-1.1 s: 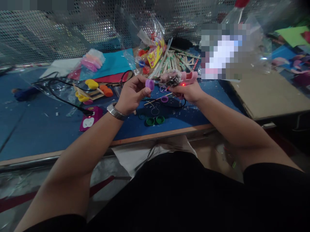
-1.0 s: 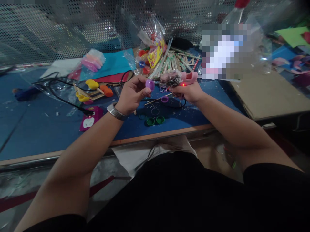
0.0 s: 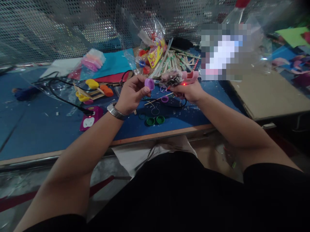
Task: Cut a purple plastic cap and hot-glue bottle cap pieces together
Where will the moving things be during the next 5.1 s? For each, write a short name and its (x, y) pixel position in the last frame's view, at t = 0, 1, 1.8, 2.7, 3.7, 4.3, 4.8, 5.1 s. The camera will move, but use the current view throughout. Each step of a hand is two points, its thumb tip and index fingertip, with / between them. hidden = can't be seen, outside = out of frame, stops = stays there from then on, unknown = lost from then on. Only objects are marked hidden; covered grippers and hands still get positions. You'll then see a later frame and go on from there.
pink hot glue gun: (183, 78) (182, 78) (182, 78) (182, 78) (180, 80) (168, 87) (166, 88) (179, 74)
purple bottle cap: (150, 84) (148, 83) (148, 82) (147, 82) (146, 81) (133, 69) (141, 74) (151, 85)
purple bottle cap: (165, 99) (165, 99) (165, 99) (165, 99) (165, 99) (165, 99) (165, 98) (165, 87)
left hand: (149, 89)/(148, 88) (148, 88)/(147, 87) (146, 87)/(145, 86) (144, 86)/(145, 85) (143, 84)/(144, 84) (132, 71)/(131, 74) (143, 81)/(139, 73) (155, 94)/(149, 82)
right hand: (167, 88)/(175, 88) (166, 88)/(175, 89) (166, 89)/(174, 87) (166, 89)/(172, 88) (165, 92)/(167, 86) (164, 100)/(164, 91) (164, 103)/(164, 91) (161, 88)/(164, 86)

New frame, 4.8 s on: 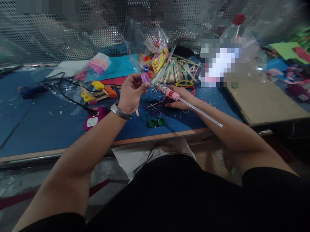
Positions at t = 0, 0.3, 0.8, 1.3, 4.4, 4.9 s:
pink hot glue gun: (168, 92) (180, 80) (180, 82) (180, 84) (177, 86) (177, 86)
purple bottle cap: (146, 79) (154, 89) (160, 96) (157, 92) (160, 94) (160, 94)
purple bottle cap: (167, 101) (167, 91) (167, 91) (169, 89) (164, 94) (164, 93)
left hand: (148, 84)/(143, 77) (158, 97)/(153, 85) (162, 104)/(158, 95) (160, 99)/(155, 90) (164, 104)/(160, 93) (164, 105)/(159, 90)
right hand: (166, 106)/(166, 95) (164, 92)/(166, 90) (160, 97)/(163, 91) (162, 95)/(166, 90) (161, 101)/(166, 93) (161, 98)/(168, 93)

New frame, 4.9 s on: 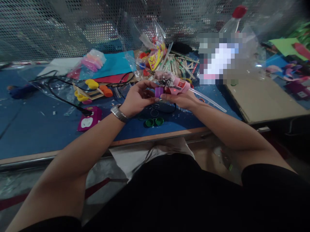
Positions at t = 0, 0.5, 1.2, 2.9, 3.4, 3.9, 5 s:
left hand: (161, 104)/(156, 88) (160, 93)/(156, 93) (161, 98)/(156, 91) (161, 101)/(158, 89) (160, 103)/(157, 89) (162, 104)/(157, 89) (161, 100)/(158, 88)
right hand: (158, 96)/(165, 91) (158, 99)/(160, 89) (158, 99)/(158, 89) unknown

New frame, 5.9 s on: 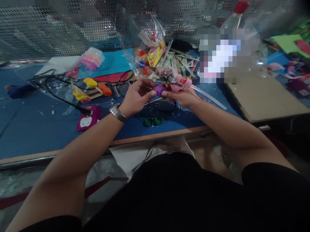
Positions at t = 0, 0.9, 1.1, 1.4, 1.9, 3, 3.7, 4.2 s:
pink hot glue gun: hidden (176, 83) (176, 83) (176, 84) (176, 83) (174, 84) (171, 86) (169, 87)
left hand: (157, 95)/(154, 86) (161, 100)/(157, 89) (157, 91)/(154, 87) (158, 91)/(157, 90) (158, 91)/(157, 89) (159, 99)/(155, 87) (160, 95)/(159, 92) (158, 94)/(156, 91)

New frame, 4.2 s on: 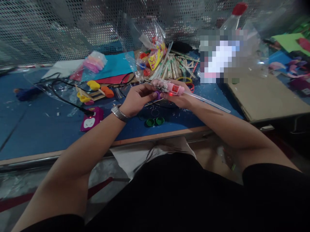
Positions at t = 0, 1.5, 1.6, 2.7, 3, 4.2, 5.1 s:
purple bottle cap: (157, 95) (158, 94) (158, 95) (157, 97) (158, 97) (157, 102) (158, 102)
purple bottle cap: (159, 95) (160, 95) (160, 96) (160, 97) (160, 98) (159, 103) (160, 103)
left hand: (159, 95)/(157, 92) (156, 91)/(153, 93) (157, 92)/(152, 94) (160, 91)/(154, 97) (160, 93)/(154, 97) (160, 96)/(155, 103) (161, 95)/(155, 102)
right hand: (158, 96)/(166, 93) (157, 94)/(163, 90) (157, 96)/(163, 91) (158, 100)/(166, 94) (157, 100)/(166, 94) (160, 104)/(167, 98) (159, 103)/(167, 98)

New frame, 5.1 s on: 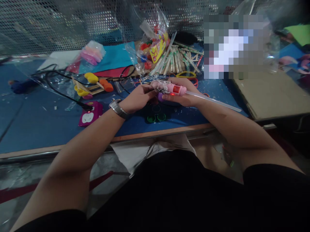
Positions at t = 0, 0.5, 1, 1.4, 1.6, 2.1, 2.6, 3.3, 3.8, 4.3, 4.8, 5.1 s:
pink hot glue gun: (170, 88) (170, 89) (169, 91) (182, 70) (179, 74) (172, 76) (172, 76) (174, 74) (173, 74) (173, 74) (168, 79) (171, 77)
purple bottle cap: (160, 97) (160, 99) (158, 100) (160, 108) (160, 108) (160, 108) (160, 108) (160, 108) (160, 108) (160, 108) hidden hidden
purple bottle cap: (162, 98) (162, 99) (160, 101) (164, 109) (164, 109) (164, 109) (164, 109) (164, 109) (164, 109) (164, 109) hidden hidden
left hand: (163, 90)/(157, 98) (163, 91)/(158, 96) (163, 93)/(162, 95) (148, 86)/(134, 96) (148, 81)/(146, 89) (160, 97)/(149, 105) (161, 97)/(157, 101) (157, 91)/(148, 102) (161, 101)/(153, 106) (163, 102)/(162, 91) (168, 110)/(163, 93) (172, 111)/(164, 92)
right hand: (161, 99)/(169, 94) (160, 100)/(171, 94) (160, 103)/(169, 96) (168, 75)/(172, 85) (166, 78)/(172, 84) (159, 83)/(168, 88) (159, 82)/(168, 87) (161, 79)/(166, 84) (162, 79)/(165, 83) (161, 78)/(166, 83) (154, 103)/(160, 82) (152, 93)/(161, 83)

